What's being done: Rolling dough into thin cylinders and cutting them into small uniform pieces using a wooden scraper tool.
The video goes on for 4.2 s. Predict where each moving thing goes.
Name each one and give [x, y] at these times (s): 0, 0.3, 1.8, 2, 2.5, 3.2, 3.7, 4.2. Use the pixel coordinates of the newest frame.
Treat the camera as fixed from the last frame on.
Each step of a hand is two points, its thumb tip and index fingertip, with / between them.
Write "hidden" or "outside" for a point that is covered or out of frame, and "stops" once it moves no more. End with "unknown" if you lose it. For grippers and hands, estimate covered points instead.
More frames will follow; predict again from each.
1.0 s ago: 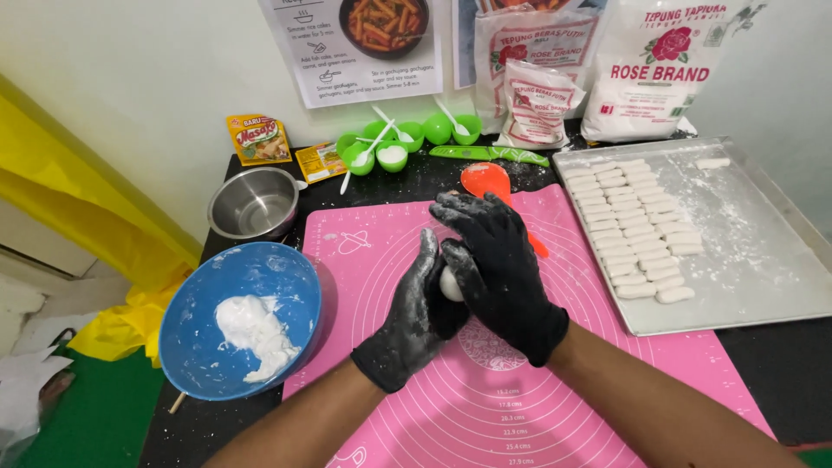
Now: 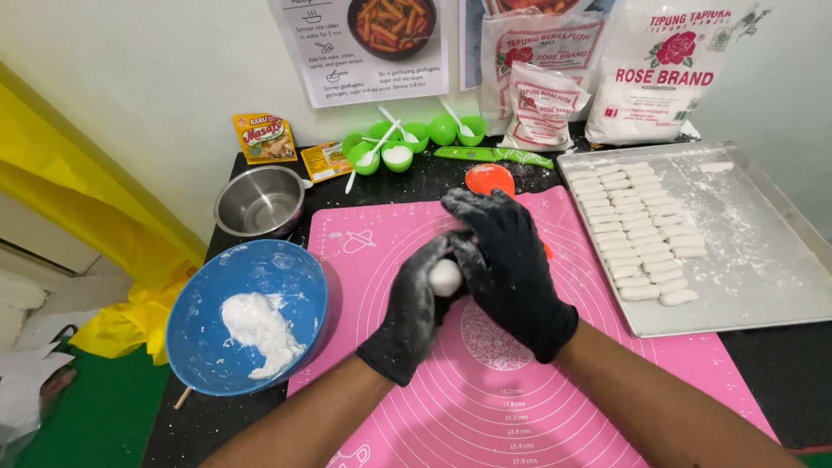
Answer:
left hand: [451, 236]/[465, 240] [436, 227]/[452, 222] [453, 288]/[459, 282] [450, 288]/[457, 281] [427, 292]/[435, 282] [415, 318]/[424, 303] [448, 298]/[458, 278] [462, 292]/[472, 272]
right hand: [451, 245]/[445, 205] [441, 256]/[421, 218] [428, 307]/[417, 227] [417, 360]/[377, 285] [410, 322]/[386, 279] [412, 318]/[397, 265] [414, 312]/[404, 252] [427, 285]/[414, 227]

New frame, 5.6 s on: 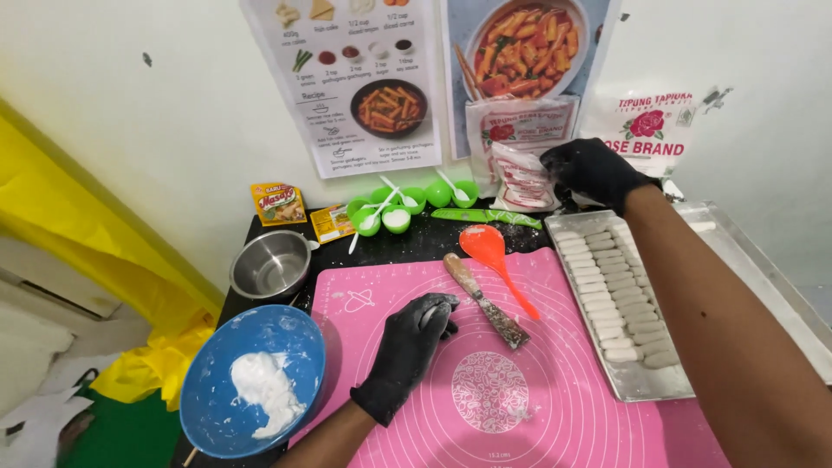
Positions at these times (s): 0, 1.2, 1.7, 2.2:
left hand: [444, 306]/[458, 303] [447, 320]/[458, 319] [437, 312]/[454, 303] [447, 315]/[440, 294]
right hand: [555, 176]/[551, 169] [533, 184]/[529, 171] [540, 181]/[536, 171] [562, 170]/[556, 158]

